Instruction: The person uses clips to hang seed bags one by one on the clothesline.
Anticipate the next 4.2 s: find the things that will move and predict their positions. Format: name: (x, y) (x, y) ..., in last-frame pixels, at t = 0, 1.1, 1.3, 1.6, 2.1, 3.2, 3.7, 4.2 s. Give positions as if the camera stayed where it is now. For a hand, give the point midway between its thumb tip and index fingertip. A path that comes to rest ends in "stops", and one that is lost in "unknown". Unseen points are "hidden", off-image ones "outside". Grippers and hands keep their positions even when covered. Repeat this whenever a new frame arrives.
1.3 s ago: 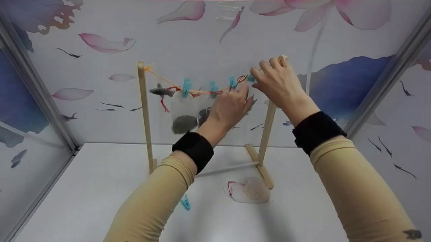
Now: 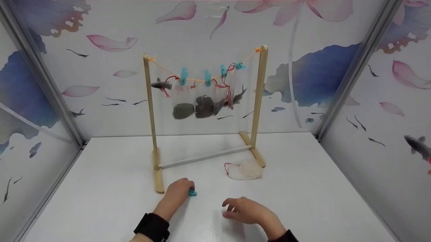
turquoise plastic clip: hidden (222, 188) (221, 188) (223, 186) (232, 181) (251, 173) (238, 144) (206, 94)
mesh bag of pale seeds: (244, 171) (244, 171) (244, 171) (244, 171) (244, 171) (237, 173) (177, 148) (160, 109)

